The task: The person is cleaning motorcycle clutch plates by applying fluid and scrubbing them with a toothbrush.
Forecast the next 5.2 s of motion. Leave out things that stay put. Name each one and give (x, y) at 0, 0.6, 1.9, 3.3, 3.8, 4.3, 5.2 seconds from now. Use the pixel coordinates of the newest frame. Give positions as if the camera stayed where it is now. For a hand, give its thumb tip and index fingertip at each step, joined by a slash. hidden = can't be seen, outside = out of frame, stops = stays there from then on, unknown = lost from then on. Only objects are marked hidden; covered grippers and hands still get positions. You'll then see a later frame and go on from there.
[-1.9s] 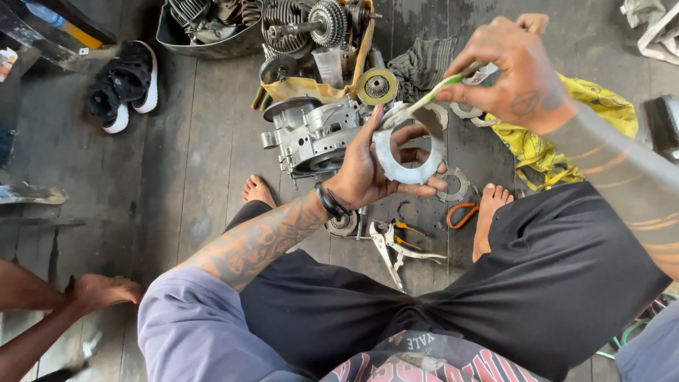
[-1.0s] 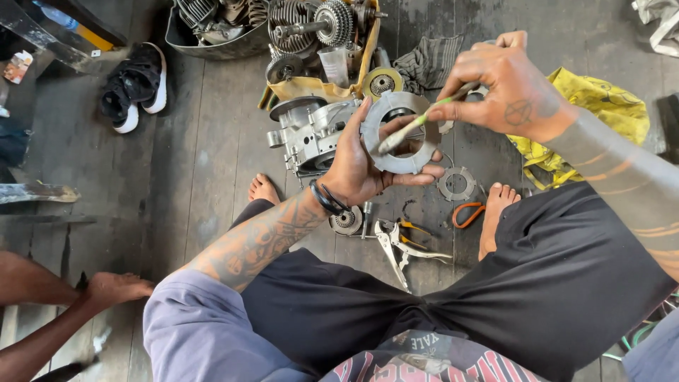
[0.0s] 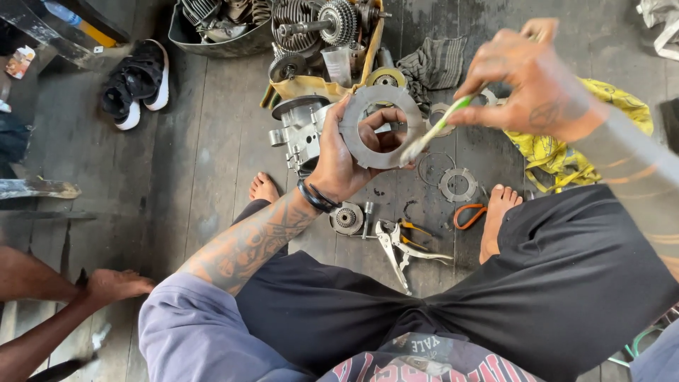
silver toothed clutch plate: (382, 127) (388, 129) (393, 147) (306, 81) (326, 99) (378, 131) (367, 161)
green and white toothbrush: (456, 107) (462, 104) (475, 72) hidden hidden hidden (406, 113)
left hand: (345, 96)/(401, 119) (349, 96)/(408, 120) (364, 107)/(410, 142) (254, 67)/(329, 46) (285, 95)/(339, 79) (343, 124)/(384, 112) (336, 161)/(367, 139)
right hand: (448, 120)/(465, 106) (464, 113)/(476, 97) (463, 89)/(484, 79) unknown

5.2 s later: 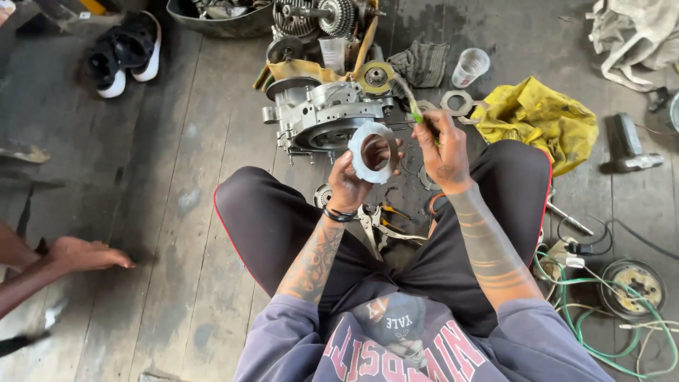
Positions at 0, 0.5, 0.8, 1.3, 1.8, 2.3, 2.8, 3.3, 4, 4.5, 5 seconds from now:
silver toothed clutch plate: (373, 153) (367, 147) (381, 138) stops
green and white toothbrush: (416, 112) (393, 130) (402, 135) (406, 137) (412, 126) (410, 134) (406, 137) (418, 125) (416, 125) (401, 138) (416, 123)
left hand: (345, 149)/(376, 132) (335, 143)/(370, 124) (356, 139)/(381, 122) (368, 138)/(387, 121) (356, 134)/(381, 120) (363, 132)/(386, 120) (355, 134)/(381, 123) (355, 134)/(381, 122) (359, 131)/(383, 120) stops
right hand: (417, 124)/(419, 122) (400, 137)/(395, 125) (410, 142)/(402, 131) (413, 142)/(409, 132) (415, 134)/(411, 124) (415, 139)/(413, 127) (413, 141)/(408, 130) (418, 134)/(415, 121) (420, 132)/(417, 121) (407, 141)/(404, 130) (419, 129)/(415, 121)

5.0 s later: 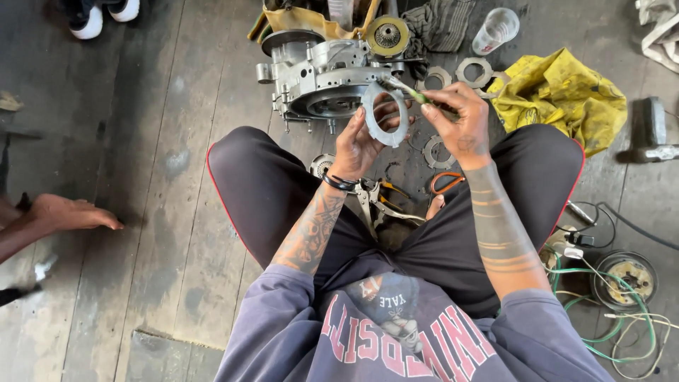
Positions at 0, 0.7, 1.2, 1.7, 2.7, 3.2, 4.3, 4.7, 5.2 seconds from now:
green and white toothbrush: (420, 98) (420, 95) (404, 114) (420, 99) (422, 98) (406, 114) (405, 116) (401, 117) (420, 100)
right hand: (423, 104)/(420, 95) (424, 104)/(420, 94) (411, 116)/(409, 106) (422, 110)/(419, 99) (423, 107)/(423, 98) (410, 117)/(411, 106) (411, 117)/(409, 108) (406, 122)/(406, 111) (420, 108)/(419, 97)

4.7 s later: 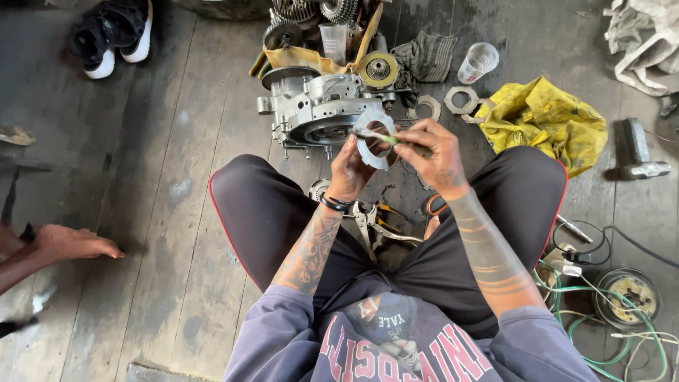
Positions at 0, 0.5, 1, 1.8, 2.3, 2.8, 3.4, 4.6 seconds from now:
green and white toothbrush: (392, 140) (409, 124) (399, 132) (393, 140) (409, 123) (399, 137) (406, 127) (405, 129)
right hand: (397, 144)/(396, 134) (409, 131)/(407, 122) (403, 137)/(403, 128) (398, 143)/(398, 134) (411, 128)/(411, 122) (405, 137)/(403, 129) stops

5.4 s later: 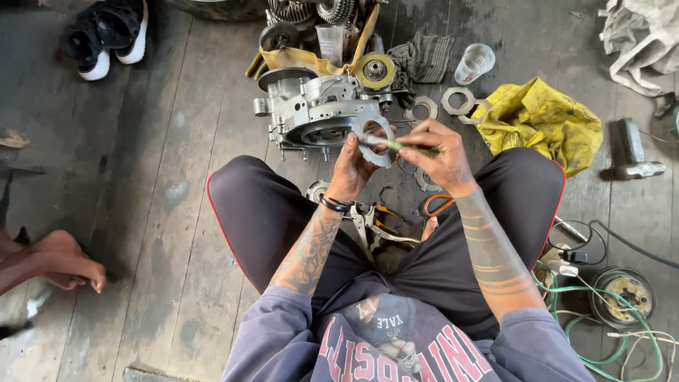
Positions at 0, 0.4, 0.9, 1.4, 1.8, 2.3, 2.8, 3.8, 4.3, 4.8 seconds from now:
silver toothed clutch plate: (373, 138) (359, 127) (355, 131) (353, 130) (354, 128) (356, 127) (359, 129) (373, 145) (385, 155) (390, 157)
green and white toothbrush: (397, 145) (395, 152) (400, 147) (405, 153) (419, 142) (408, 148) (424, 134) (426, 130) (415, 135) (411, 144)
left hand: (351, 133)/(374, 121) (334, 131)/(356, 109) (335, 136)/(347, 109) (322, 136)/(346, 109) (326, 135)/(348, 108) (329, 135)/(353, 109) (325, 134)/(365, 108) (336, 138)/(384, 128) (354, 146)/(397, 139) (362, 149)/(394, 143)
right hand: (401, 150)/(399, 141) (398, 157)/(396, 147) (402, 154)/(400, 145) (409, 154)/(406, 146) (421, 147)/(417, 141) (416, 150)/(413, 143) (428, 138)/(425, 128) (427, 134)/(428, 125) (423, 138)/(423, 132) (418, 146)/(416, 139)

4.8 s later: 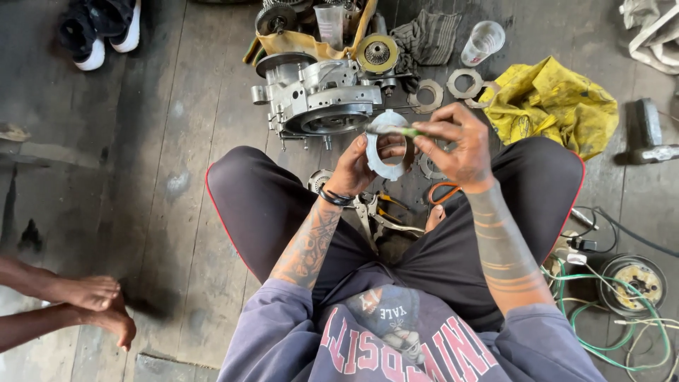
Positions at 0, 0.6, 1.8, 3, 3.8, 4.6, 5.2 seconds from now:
silver toothed clutch plate: (389, 144) (379, 129) (356, 118) (386, 135) (387, 133) (363, 118) (388, 138)
green and white toothbrush: (411, 132) (404, 145) (415, 132) (430, 113) (412, 134) (426, 123) (411, 121)
left hand: (360, 137)/(394, 129) (351, 122)/(385, 110) (321, 124)/(355, 99) (353, 130)/(393, 115) (365, 132)/(384, 115) (330, 121)/(360, 100) (361, 135)/(390, 117)
right hand: (417, 133)/(415, 126) (408, 151)/(406, 139) (421, 135)/(419, 125) (433, 119)/(433, 111) (416, 139)/(414, 130) (430, 132)/(430, 119) (415, 124)/(414, 114)

